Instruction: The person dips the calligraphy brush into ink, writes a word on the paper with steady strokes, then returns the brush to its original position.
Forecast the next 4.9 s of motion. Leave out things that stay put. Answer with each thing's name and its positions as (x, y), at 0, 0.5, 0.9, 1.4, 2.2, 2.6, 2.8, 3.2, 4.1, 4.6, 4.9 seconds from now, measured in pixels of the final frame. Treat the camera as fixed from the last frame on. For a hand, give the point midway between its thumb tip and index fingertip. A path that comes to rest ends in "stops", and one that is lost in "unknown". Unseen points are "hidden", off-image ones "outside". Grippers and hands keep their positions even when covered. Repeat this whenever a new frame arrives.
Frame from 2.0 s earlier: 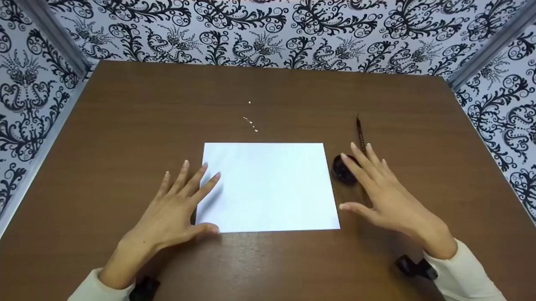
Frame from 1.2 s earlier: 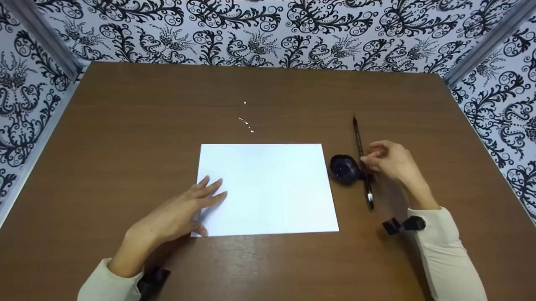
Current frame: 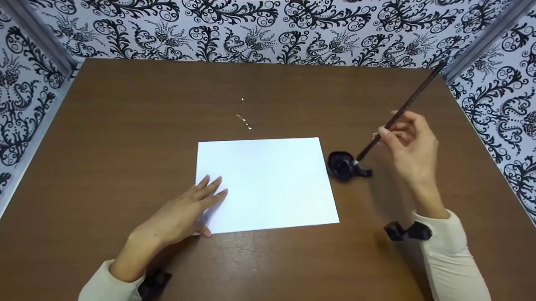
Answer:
dark wooden calligraphy brush: (397, 116) (378, 118) (387, 114) (359, 98) (268, 97) (251, 102) (248, 106) (247, 109) (243, 113) (239, 117) (236, 118)
right hand: (387, 125) (368, 132) (374, 128) (342, 113) (258, 113) (245, 117) (242, 119) (241, 122) (237, 125) (233, 127) (230, 130)

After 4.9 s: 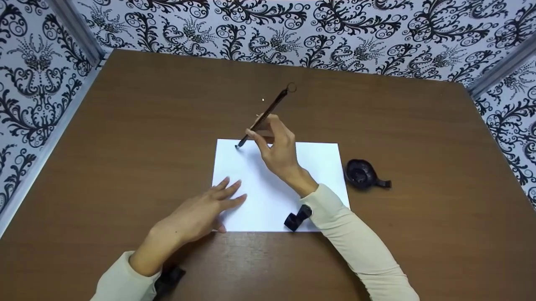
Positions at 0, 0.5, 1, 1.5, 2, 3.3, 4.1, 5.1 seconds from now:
dark wooden calligraphy brush: (262, 119) (256, 120) (250, 122) (261, 115) (262, 117) (255, 120) (259, 120) (266, 116)
right hand: (253, 129) (247, 133) (243, 137) (250, 128) (254, 128) (250, 134) (254, 133) (260, 125)

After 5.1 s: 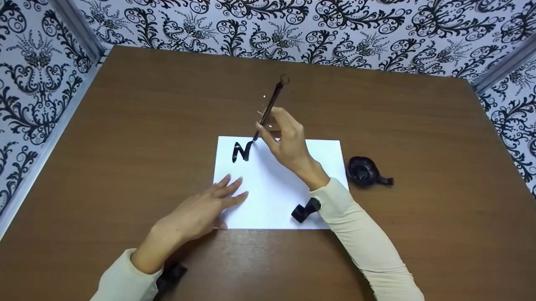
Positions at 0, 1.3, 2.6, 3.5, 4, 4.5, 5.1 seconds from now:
dark wooden calligraphy brush: (267, 113) (289, 115) (283, 117) (278, 119) (279, 117) (286, 114) (294, 109)
right hand: (261, 122) (278, 125) (273, 128) (272, 133) (273, 132) (279, 126) (285, 120)

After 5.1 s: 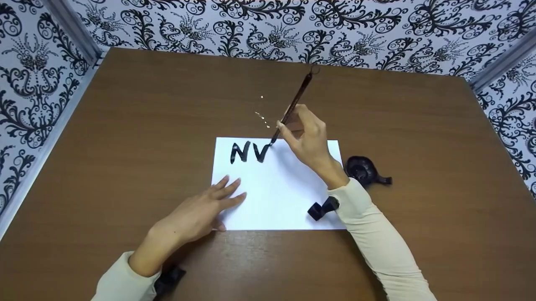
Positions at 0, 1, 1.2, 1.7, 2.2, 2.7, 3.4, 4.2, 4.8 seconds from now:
dark wooden calligraphy brush: (291, 110) (308, 113) (308, 114) (304, 115) (303, 114) (299, 115) (296, 117) (312, 108) (310, 112)
right hand: (282, 121) (297, 124) (296, 124) (294, 124) (293, 125) (291, 127) (290, 130) (302, 122) (300, 123)

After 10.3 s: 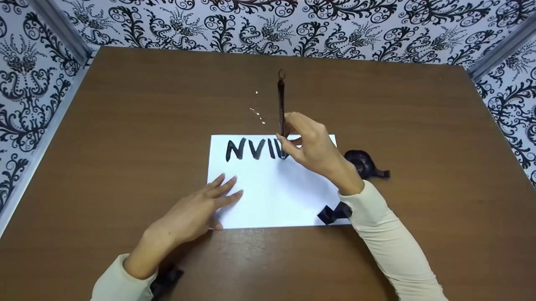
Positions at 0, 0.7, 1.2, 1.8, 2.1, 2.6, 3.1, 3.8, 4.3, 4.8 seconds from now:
dark wooden calligraphy brush: (282, 119) (286, 117) (326, 111) (328, 108) (327, 109) (324, 111) (320, 114) (315, 117) (339, 104) (339, 104)
right hand: (281, 131) (282, 130) (314, 124) (317, 119) (316, 120) (313, 122) (311, 126) (310, 132) (327, 119) (329, 116)

